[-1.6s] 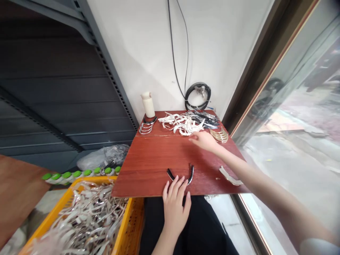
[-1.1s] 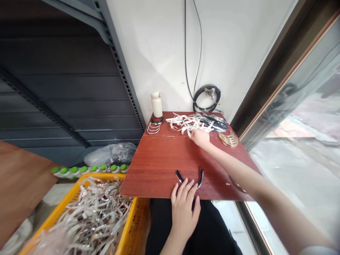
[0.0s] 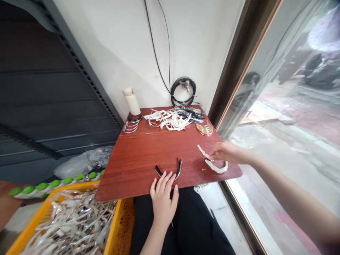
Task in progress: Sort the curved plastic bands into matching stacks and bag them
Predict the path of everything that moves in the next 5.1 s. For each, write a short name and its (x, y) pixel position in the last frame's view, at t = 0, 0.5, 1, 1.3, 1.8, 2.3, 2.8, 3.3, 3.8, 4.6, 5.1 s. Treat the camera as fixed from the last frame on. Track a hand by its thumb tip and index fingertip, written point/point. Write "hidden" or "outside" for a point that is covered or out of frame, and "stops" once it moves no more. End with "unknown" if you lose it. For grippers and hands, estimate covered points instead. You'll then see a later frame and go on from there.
white curved band: (205, 154) (214, 166) hidden hidden hidden hidden hidden hidden hidden hidden hidden
white curved band: hidden hidden hidden hidden (164, 125) (164, 132) (216, 160) (216, 164) hidden hidden hidden
right hand: (209, 157)/(209, 161) (218, 171)/(219, 172) (220, 170)/(222, 173) (217, 158)/(218, 159) (167, 131)/(168, 127) (169, 134)/(170, 136) (224, 159)/(222, 164) (220, 160)/(218, 164) (220, 162)/(219, 165) (212, 155)/(216, 160) (222, 155)/(221, 157)

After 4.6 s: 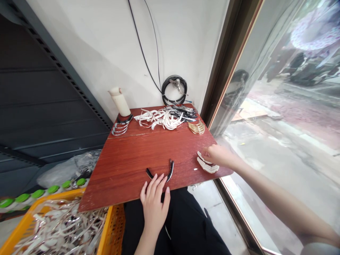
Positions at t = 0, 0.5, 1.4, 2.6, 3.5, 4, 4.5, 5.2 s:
right hand: (203, 155)/(207, 159) (213, 154)/(212, 156) (219, 156)/(216, 156) (213, 162)/(212, 163) (212, 160)/(211, 161) (213, 174)/(212, 174) (194, 145)/(199, 147) (169, 118)/(170, 120)

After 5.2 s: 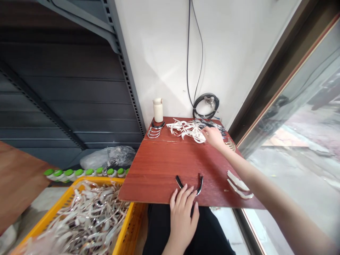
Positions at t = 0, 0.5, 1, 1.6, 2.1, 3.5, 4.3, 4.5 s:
white curved band: (201, 139) (206, 156) (243, 197) (241, 192) hidden hidden hidden hidden
right hand: (202, 131)/(203, 133) (215, 147)/(210, 149) (257, 204)/(252, 202) (251, 202)/(247, 196) (251, 200)/(247, 197) (244, 178)/(242, 181) (246, 179)/(243, 180) (247, 178)/(243, 181)

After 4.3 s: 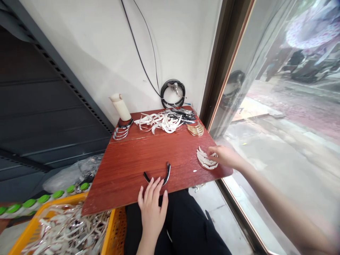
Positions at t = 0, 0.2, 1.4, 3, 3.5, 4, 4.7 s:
clear plastic zip bag: hidden hidden hidden outside outside outside (143, 247)
left hand: (164, 193)/(163, 181) (164, 193)/(164, 181) (164, 193)/(164, 181) outside outside outside (166, 246)/(172, 248)

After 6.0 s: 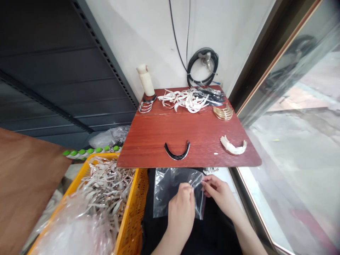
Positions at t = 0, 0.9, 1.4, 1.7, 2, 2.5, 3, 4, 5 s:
stack of white curved bands: (233, 149) (231, 146) (232, 147) (232, 146) (231, 147) (230, 146) (230, 147) (230, 148) (212, 183)
left hand: (188, 192)/(192, 193) (199, 197)/(199, 183) (200, 196)/(199, 183) (200, 196)/(199, 183) (200, 196)/(200, 183) (200, 196)/(199, 183) (200, 196)/(199, 183) (199, 198)/(200, 184) (194, 218)/(205, 192)
right hand: (202, 181)/(202, 182) (233, 151)/(235, 149) (232, 154)/(234, 154) (235, 154)/(235, 155) (237, 149)/(236, 150) (234, 146)/(234, 147) (234, 148)/(234, 150) (231, 155)/(233, 154) (204, 207)/(201, 209)

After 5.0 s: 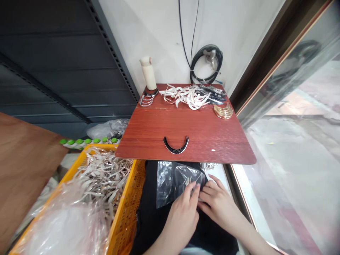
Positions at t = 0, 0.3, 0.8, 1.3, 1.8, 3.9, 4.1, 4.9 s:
stack of white curved bands: (208, 177) (200, 196) (203, 195) (179, 187) (175, 188) hidden hidden hidden
left hand: (188, 208)/(201, 185) (190, 203)/(198, 185) (192, 204)/(200, 184) (199, 210)/(205, 187) (202, 210)/(208, 190) unknown
right hand: (198, 199)/(195, 200) (198, 199)/(196, 191) (204, 190)/(205, 194) (201, 193)/(197, 184) (210, 187)/(208, 185) (182, 185)/(182, 186) (189, 170)/(187, 171) (191, 106)/(190, 104)

